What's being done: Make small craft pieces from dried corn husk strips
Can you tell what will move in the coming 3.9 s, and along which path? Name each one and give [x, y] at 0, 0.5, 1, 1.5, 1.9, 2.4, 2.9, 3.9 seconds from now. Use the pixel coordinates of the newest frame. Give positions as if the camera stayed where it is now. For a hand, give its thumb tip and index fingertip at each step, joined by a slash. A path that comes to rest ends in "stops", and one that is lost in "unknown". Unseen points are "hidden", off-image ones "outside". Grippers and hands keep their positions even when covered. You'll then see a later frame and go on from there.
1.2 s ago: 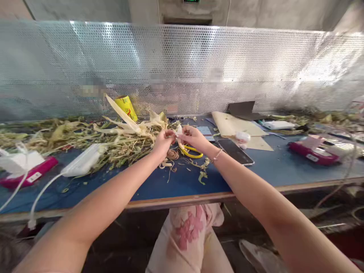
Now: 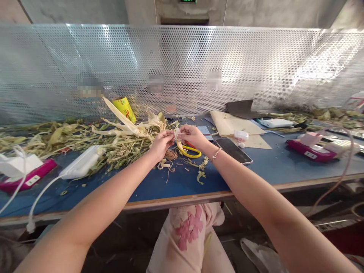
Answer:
left hand: [175, 136]/[174, 134] [178, 136]/[176, 136] [176, 137]/[174, 139] [173, 138]/[173, 140] [174, 138]/[174, 143] [169, 127]/[167, 137] stops
right hand: [177, 137]/[179, 134] [176, 138]/[180, 135] [181, 129]/[182, 132] [182, 129]/[181, 133] [181, 129]/[181, 132] [180, 130]/[181, 132] [178, 134]/[178, 136] [177, 130]/[179, 133]

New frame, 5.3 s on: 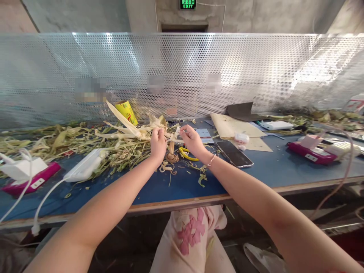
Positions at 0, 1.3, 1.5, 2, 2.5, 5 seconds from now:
left hand: [162, 128]/[164, 133] [168, 128]/[167, 133] [157, 126]/[158, 132] [162, 127]/[161, 133] [166, 128]/[165, 134] [172, 130]/[172, 138]
right hand: [180, 133]/[181, 135] [188, 124]/[190, 128] [184, 126]/[186, 130] [184, 131]/[185, 133] [177, 133]/[180, 142] [179, 131]/[185, 138]

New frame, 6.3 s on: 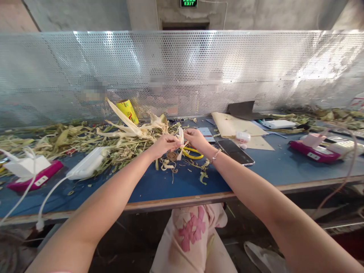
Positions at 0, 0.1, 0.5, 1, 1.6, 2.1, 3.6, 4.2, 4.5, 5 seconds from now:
pale dried corn husk strip: [181, 142] [181, 143] [179, 144] [175, 141] [177, 137] [177, 134] [177, 136] [179, 137] [178, 139] [178, 141]
left hand: [183, 144]/[179, 149] [184, 147]/[179, 150] [184, 147]/[176, 150] [172, 135]/[171, 134] [177, 138]/[175, 137] [180, 141]/[178, 142] [178, 132]/[177, 138] [178, 135]/[175, 141] [178, 135]/[176, 140] [178, 138]/[175, 142]
right hand: [179, 133]/[185, 138] [179, 133]/[184, 139] [180, 133]/[185, 137] [180, 143]/[173, 130] [177, 136]/[180, 140] [177, 134]/[187, 142] [177, 138]/[179, 136] [180, 129]/[179, 132] [178, 133]/[179, 137] [175, 137]/[179, 137]

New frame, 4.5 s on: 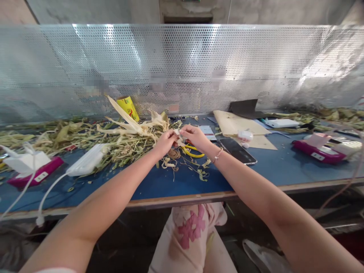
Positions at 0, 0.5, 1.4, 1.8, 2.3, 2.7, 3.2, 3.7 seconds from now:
left hand: [179, 133]/[177, 138] [179, 136]/[176, 140] [173, 139]/[174, 133] [175, 135]/[172, 133] [179, 133]/[175, 134] stops

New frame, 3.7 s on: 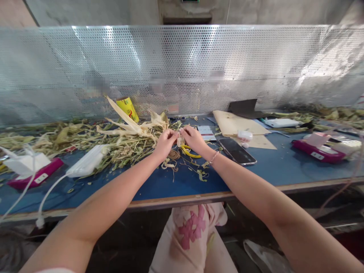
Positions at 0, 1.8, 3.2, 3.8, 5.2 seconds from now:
pale dried corn husk strip: [180, 139] [174, 135] [179, 132] [178, 136] [180, 130]
left hand: [179, 133]/[175, 137] [164, 123]/[164, 130] [170, 124]/[171, 135] [173, 130]/[171, 135] [176, 131]/[174, 135]
right hand: [181, 130]/[184, 135] [176, 130]/[179, 134] [183, 125]/[186, 128] [180, 128]/[182, 133] [181, 127]/[186, 134]

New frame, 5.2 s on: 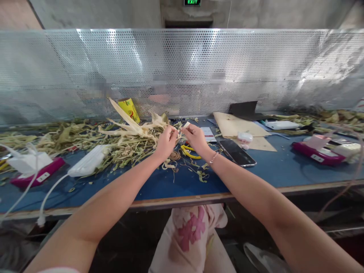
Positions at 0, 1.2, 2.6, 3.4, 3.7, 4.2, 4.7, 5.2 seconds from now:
pale dried corn husk strip: [180, 131] [178, 135] [182, 131] [177, 135] [178, 134] [180, 137] [182, 140] [182, 130]
left hand: [177, 132]/[175, 136] [170, 128]/[170, 134] [178, 132]/[177, 136] [169, 123]/[166, 133] [172, 126]/[169, 133] [181, 134]/[182, 134] [181, 136]/[183, 138] [181, 133]/[175, 131]

